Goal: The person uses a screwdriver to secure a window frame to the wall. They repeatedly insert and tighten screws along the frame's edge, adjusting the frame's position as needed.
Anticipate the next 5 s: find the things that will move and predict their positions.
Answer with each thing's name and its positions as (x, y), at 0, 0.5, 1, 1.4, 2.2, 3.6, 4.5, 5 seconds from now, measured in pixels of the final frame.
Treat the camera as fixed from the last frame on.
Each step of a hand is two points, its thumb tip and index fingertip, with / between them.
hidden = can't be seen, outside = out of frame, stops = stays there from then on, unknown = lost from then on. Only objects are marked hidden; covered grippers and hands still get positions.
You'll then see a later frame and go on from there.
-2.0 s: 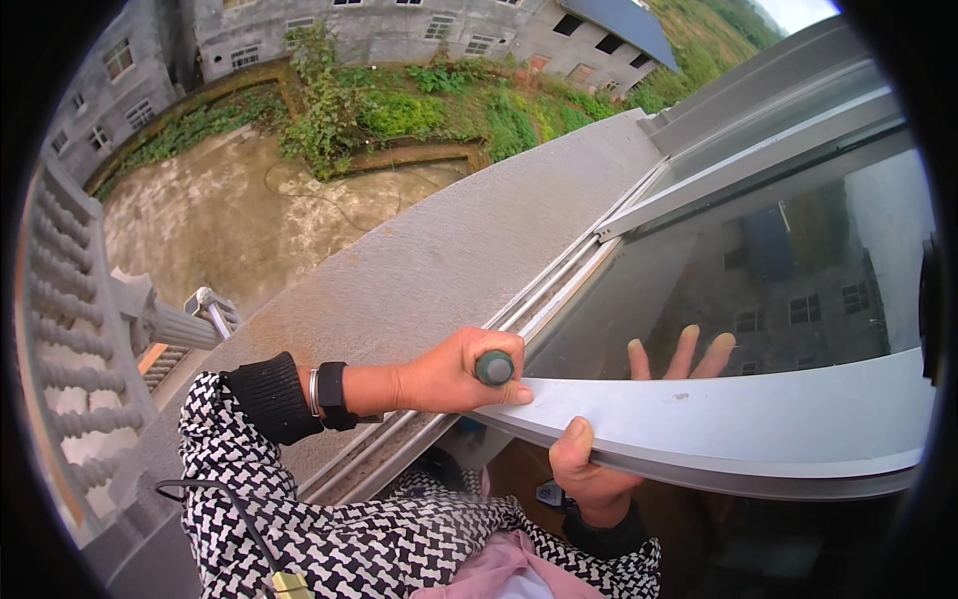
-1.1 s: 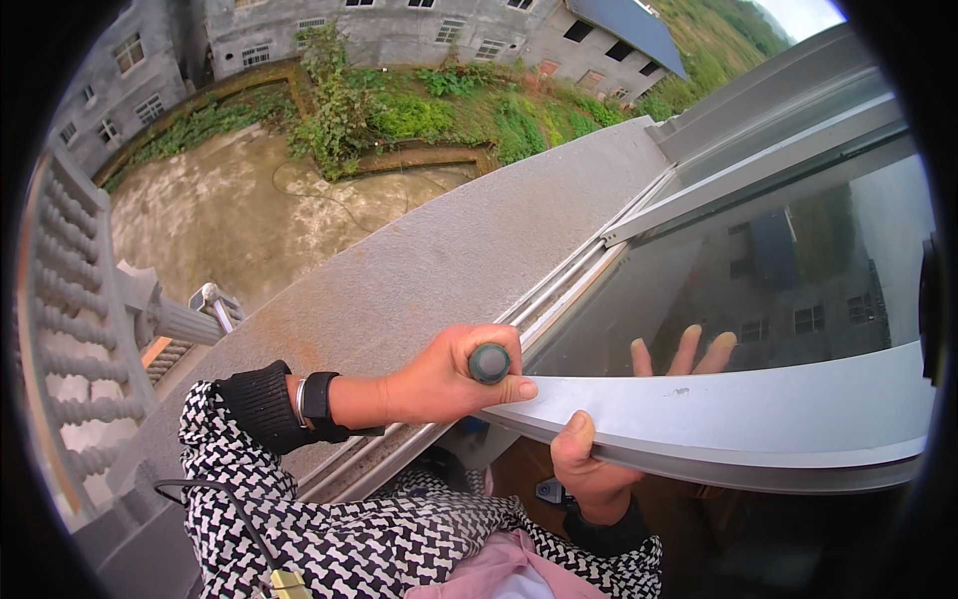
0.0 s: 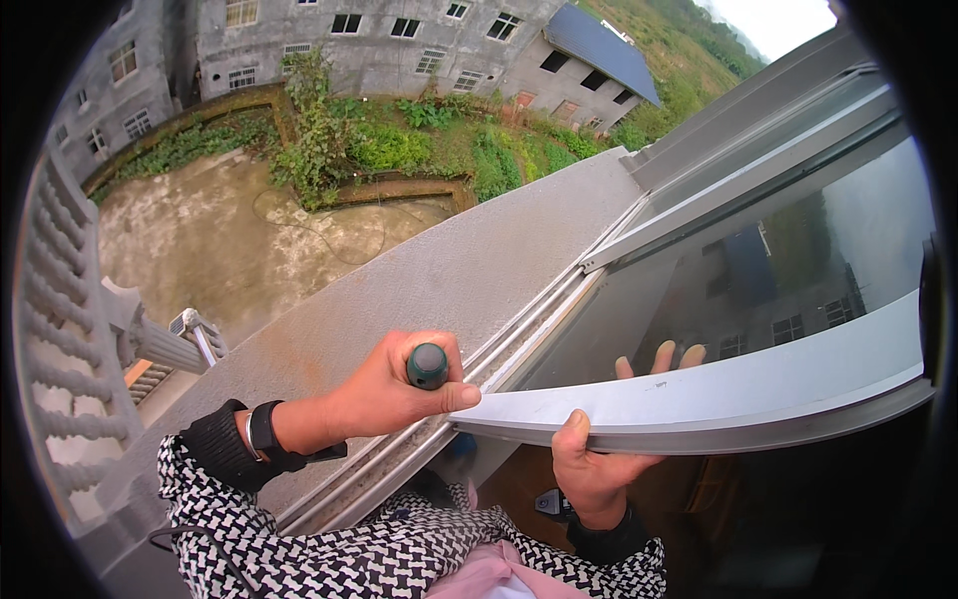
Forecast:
green-handled screwdriver: (427, 365) (431, 369) (392, 419) (364, 452) (370, 499) (276, 520) (288, 515) (278, 534)
left hand: (480, 401)/(449, 395) (489, 400)/(457, 393) (435, 431)/(409, 425) (406, 443)/(388, 446) (410, 478)/(391, 482) (319, 523)/(293, 520) (344, 525)/(314, 516) (335, 537)/(301, 534)
right hand: (568, 414)/(715, 385) (550, 420)/(696, 383) (520, 482)/(541, 446) (517, 489)/(518, 471) (470, 494)/(463, 485) (432, 448)/(437, 410) (428, 422)/(438, 386) (371, 480)/(359, 451)

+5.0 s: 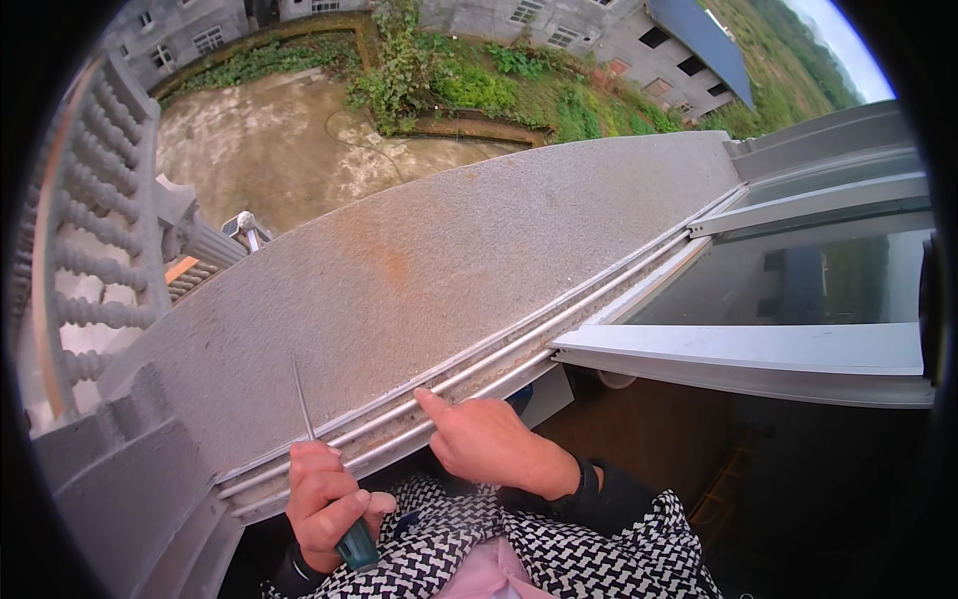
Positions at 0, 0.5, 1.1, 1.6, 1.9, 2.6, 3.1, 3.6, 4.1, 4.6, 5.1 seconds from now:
green-handled screwdriver: (329, 491) (454, 492) (513, 340) (489, 467) (486, 443) (529, 438) (653, 239) (664, 245) (659, 241) (661, 259) (627, 284)
left hand: (406, 500)/(365, 496) (525, 526)/(498, 498) (297, 457)/(273, 435) (299, 461)/(289, 445) (287, 464)/(275, 451) (573, 456)/(562, 428) (683, 260)/(663, 253) (688, 259)/(667, 249) (685, 255)/(663, 245) (682, 276)/(665, 260) (654, 305)/(633, 293)
right hand: (451, 426)/(441, 389) (436, 459)/(415, 407) (495, 319)/(528, 322) (450, 455)/(481, 445) (446, 426)/(476, 419) (479, 422)/(493, 377) (505, 415)/(507, 389) (531, 418)/(529, 402) (545, 425)/(539, 411) (540, 430)/(534, 418) (538, 434)/(531, 422)

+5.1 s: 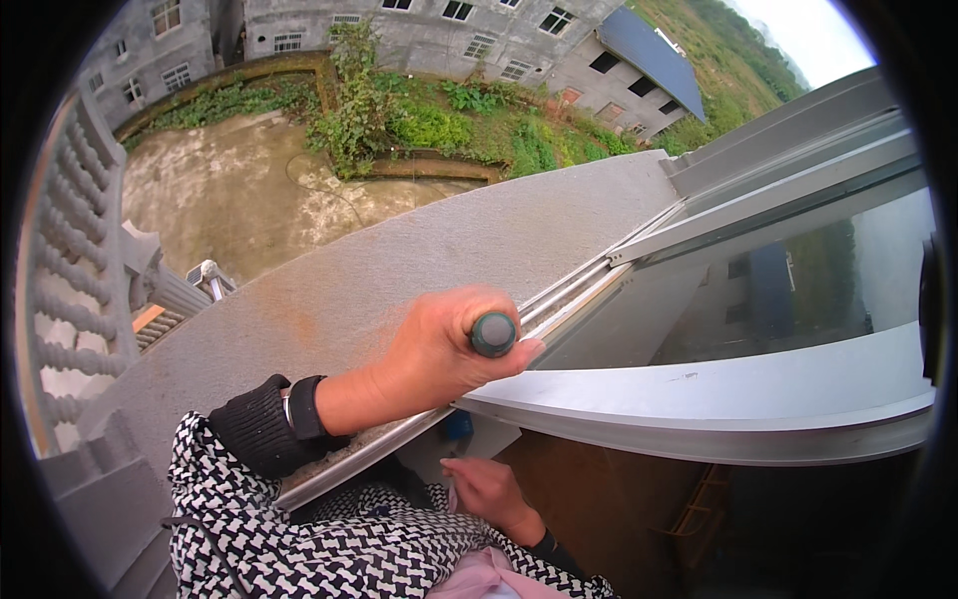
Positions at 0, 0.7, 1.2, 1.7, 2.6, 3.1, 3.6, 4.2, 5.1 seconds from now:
green-handled screwdriver: (493, 334) (520, 303) (394, 414) (242, 495) (366, 499) (386, 477) (525, 487) (531, 448) hidden
left hand: (523, 352)/(498, 342) (552, 317)/(532, 307) (440, 424)/(418, 413) (285, 479)/(272, 487) (328, 560)/(324, 556) (257, 558)/(250, 558) (298, 521)/(298, 519) (412, 515)/(413, 506) (396, 520)/(388, 507)
right hand: (454, 473)/(445, 463) (451, 477)/(444, 467) (456, 474)/(444, 461) (439, 490)/(425, 485) (327, 505)/(355, 499) (330, 479)/(357, 477) (527, 481)/(506, 481) (557, 458)/(534, 459) (538, 445)/(516, 452)

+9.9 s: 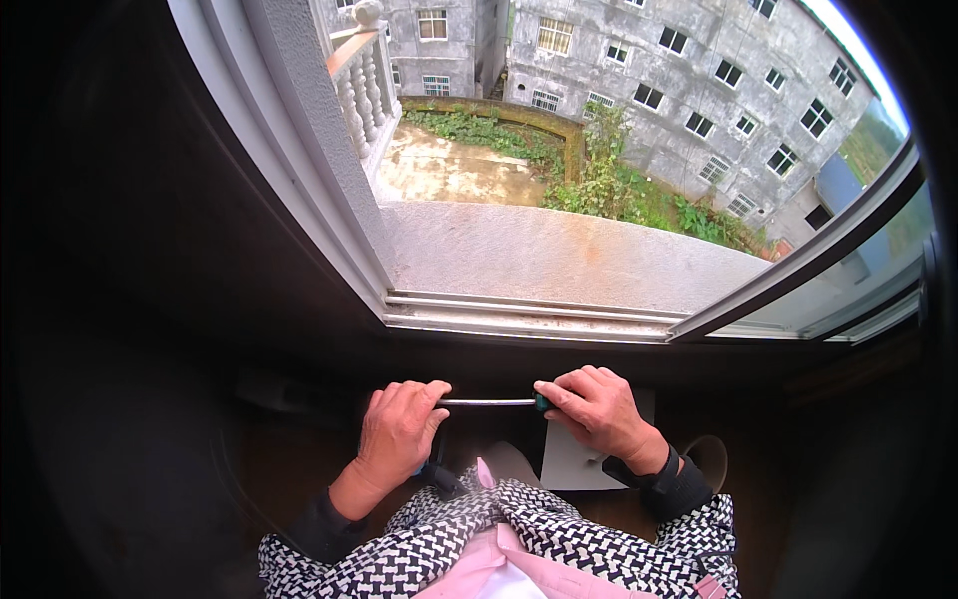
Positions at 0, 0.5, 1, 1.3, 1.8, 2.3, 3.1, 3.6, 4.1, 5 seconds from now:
green-handled screwdriver: (539, 403) (538, 306) (492, 306) (476, 314) (516, 317) (507, 311) (489, 345) (460, 294) (442, 285) (457, 293)
left hand: (440, 413)/(441, 395) (441, 357)/(438, 339) (433, 355)/(430, 339) (433, 352)/(431, 337) (434, 351)/(427, 332) (435, 352)/(402, 320) (486, 350)/(477, 331) (470, 386)/(465, 375) (466, 389)/(467, 376) (467, 396)/(466, 377)
right hand: (552, 411)/(543, 384) (545, 313)/(538, 300) (500, 303)/(494, 303) (481, 311)/(475, 311) (525, 321)/(516, 312) (514, 317)/(507, 306) (505, 343)/(488, 328) (475, 296)/(460, 293) (459, 286)/(463, 289) (483, 295)/(485, 298)

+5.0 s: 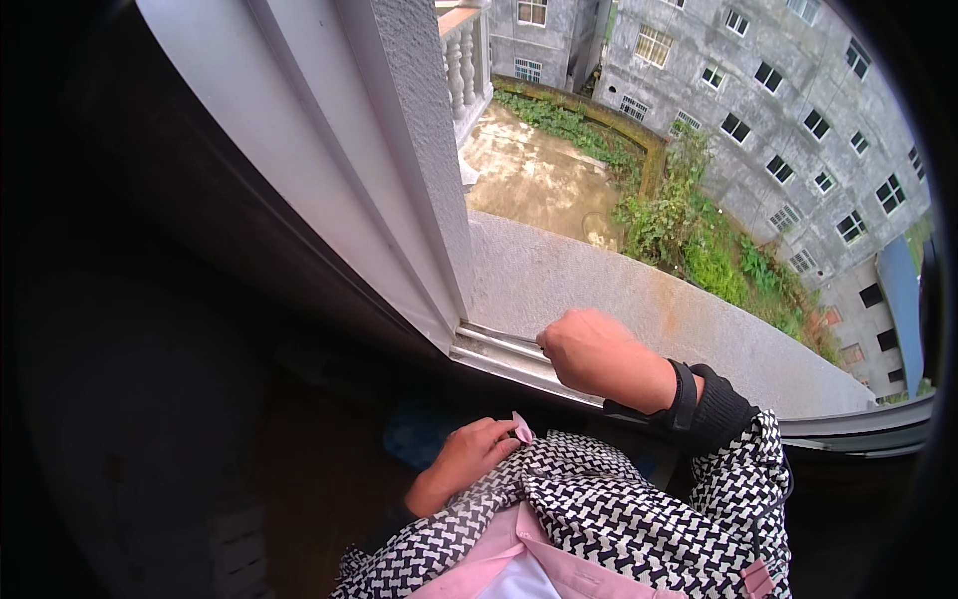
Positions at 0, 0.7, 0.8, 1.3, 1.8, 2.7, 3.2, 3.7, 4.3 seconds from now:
green-handled screwdriver: (536, 344) (514, 350) (523, 356) (512, 353) (520, 375) (548, 406) (550, 399) (577, 435) (462, 474)
left hand: (516, 441)/(520, 422) (522, 436)/(523, 417) (522, 437)/(523, 419) (521, 439)/(523, 420) (503, 357)/(499, 356) (504, 380)/(503, 381) (502, 382)/(503, 382) (519, 404)/(507, 408) (454, 478)/(456, 469)
right hand: (563, 355)/(563, 356) (539, 368)/(540, 369) (540, 368)/(542, 369) (536, 372)/(539, 372) (518, 389)/(512, 362) (526, 414)/(531, 406) (526, 410)/(533, 404) (550, 446)/(555, 434) (496, 352)/(473, 345)

